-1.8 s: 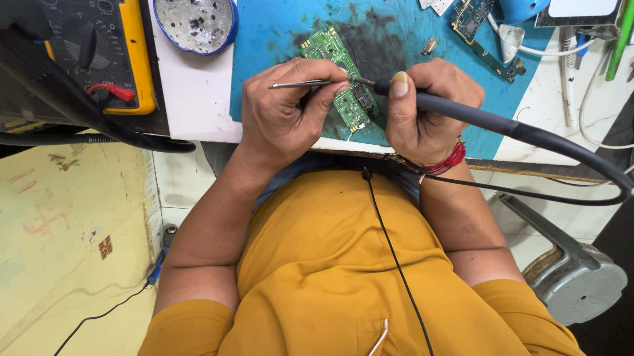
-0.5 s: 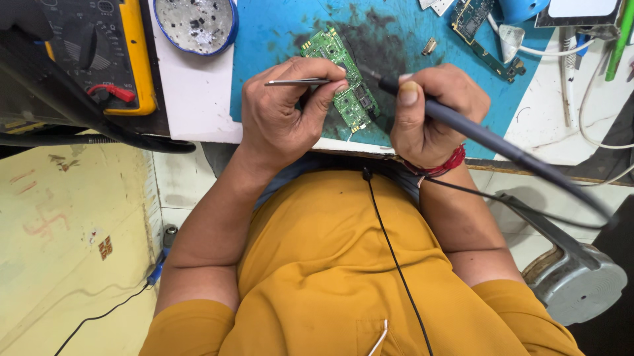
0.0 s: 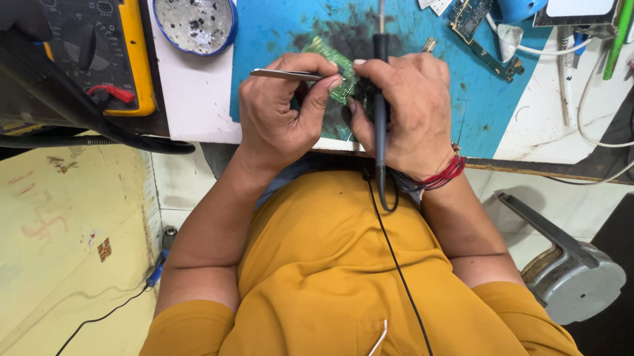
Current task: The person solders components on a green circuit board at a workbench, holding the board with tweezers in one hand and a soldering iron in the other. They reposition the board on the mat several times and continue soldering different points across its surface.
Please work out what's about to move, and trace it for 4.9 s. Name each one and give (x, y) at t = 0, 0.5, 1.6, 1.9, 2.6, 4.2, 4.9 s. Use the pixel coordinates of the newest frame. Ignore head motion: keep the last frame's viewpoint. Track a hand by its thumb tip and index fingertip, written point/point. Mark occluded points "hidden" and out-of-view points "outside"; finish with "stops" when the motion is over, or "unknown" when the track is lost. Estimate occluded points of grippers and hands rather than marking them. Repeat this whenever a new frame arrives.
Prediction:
soldering iron with dark gray handle: (380, 99) (448, 108) (433, 111) stops
right hand: (353, 103)/(359, 62) (395, 78)/(414, 59) (386, 76)/(393, 79) (385, 77)/(392, 79) (383, 78)/(390, 81) (385, 81)/(395, 84) (384, 79)/(396, 82)

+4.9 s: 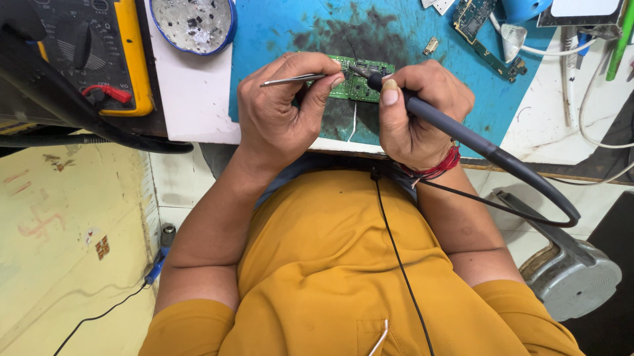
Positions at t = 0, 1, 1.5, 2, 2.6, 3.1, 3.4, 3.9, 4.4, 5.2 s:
soldering iron with dark gray handle: (436, 118) (442, 115) (447, 121) (449, 120) (446, 114) (439, 110) (437, 111) (437, 111) (432, 113) (433, 124)
metal tweezers: (299, 78) hidden hidden hidden (263, 72) (288, 78) stops
left hand: (341, 72)/(334, 67) outside/(288, 11) unknown
right hand: (386, 80)/(399, 83) (398, 81)/(403, 83) (402, 86)/(407, 90) (406, 85)/(411, 86) (400, 81)/(406, 87) (393, 77)/(400, 85) (391, 78)/(399, 84) (390, 79)/(400, 85) (388, 81)/(396, 86) (387, 90)/(397, 91)

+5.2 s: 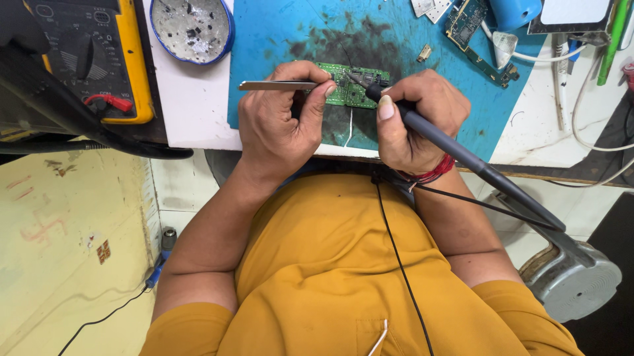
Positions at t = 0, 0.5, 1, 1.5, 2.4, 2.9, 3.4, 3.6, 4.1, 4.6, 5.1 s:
soldering iron with dark gray handle: (428, 130) (423, 129) (427, 129) (444, 118) (429, 121) (427, 123) stops
right hand: (382, 96)/(392, 97) (380, 94)/(390, 96) (387, 92)/(396, 91) (402, 88)/(408, 81) (385, 88)/(396, 93) (386, 89)/(398, 94) (386, 90)/(396, 93) stops

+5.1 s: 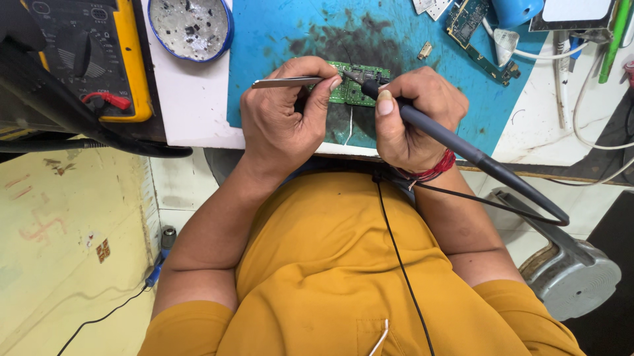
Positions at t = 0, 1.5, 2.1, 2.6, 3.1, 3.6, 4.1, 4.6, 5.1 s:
soldering iron with dark gray handle: (423, 122) (413, 106) (429, 133) (428, 131) (428, 131) (429, 123) (428, 134) stops
right hand: (383, 89)/(394, 94) (377, 108)/(412, 74) (390, 103)/(405, 99) (387, 101)/(402, 99) (387, 101)/(402, 100) (397, 92)/(412, 82) (387, 98)/(401, 99) (382, 95)/(397, 98) (383, 95)/(397, 98)

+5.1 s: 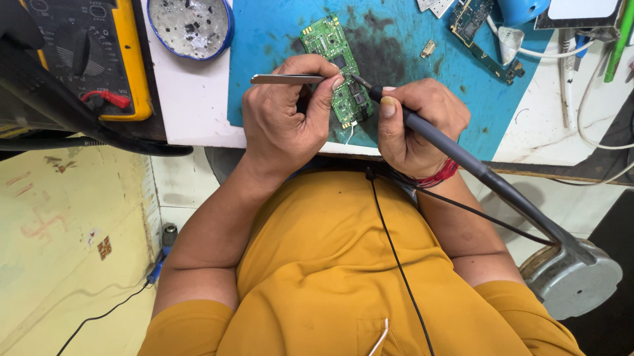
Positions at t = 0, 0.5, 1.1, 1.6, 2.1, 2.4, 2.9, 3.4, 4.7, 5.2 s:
green circuit board: (338, 71) (337, 71) (338, 72) (338, 73) (335, 78) (343, 72) (347, 63) (351, 70) stops
soldering iron with dark gray handle: (427, 131) (427, 132) (427, 132) (432, 135) (376, 107) (378, 122) (386, 105) (401, 99) (434, 124) (429, 115)
metal tweezers: (292, 79) (292, 80) (292, 81) (293, 79) (263, 85) (282, 77) (283, 79) (270, 86) (290, 73) (288, 74)
left hand: (339, 75)/(329, 71) (338, 75)/(328, 73) (338, 75)/(330, 73) (338, 75)/(330, 73) (318, 71)/(305, 63) (326, 66)/(316, 56) (331, 84)/(324, 74) (320, 72)/(314, 51) (331, 69)/(327, 62) (332, 69)/(326, 62)
right hand: (384, 93)/(398, 97) (385, 93)/(398, 98) (387, 93)/(398, 98) (390, 92)/(398, 89) (356, 107)/(360, 63) (365, 102)/(368, 83) (366, 86)/(376, 59) (373, 87)/(399, 53) (386, 93)/(393, 95) (377, 83)/(385, 89)

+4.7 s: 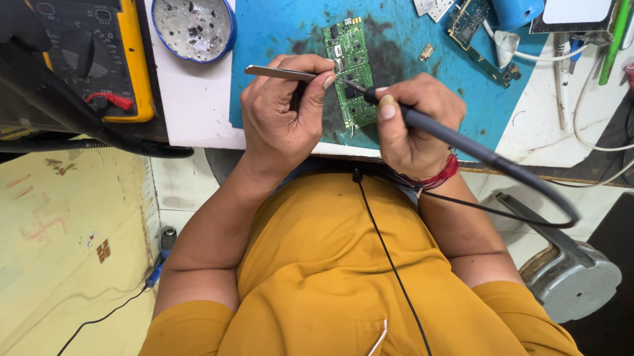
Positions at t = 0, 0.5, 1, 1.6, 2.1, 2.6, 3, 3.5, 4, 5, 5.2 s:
soldering iron with dark gray handle: (430, 125) (426, 116) (425, 113) (424, 97) (422, 78) (423, 79) (422, 81) (424, 83) (425, 85) stops
right hand: (383, 94)/(390, 96) (375, 84)/(382, 91) (374, 81)/(381, 90) (371, 68)/(382, 80) (370, 57)/(382, 77) (370, 58)/(382, 77) (371, 58)/(383, 77) (373, 60)/(383, 79) stops

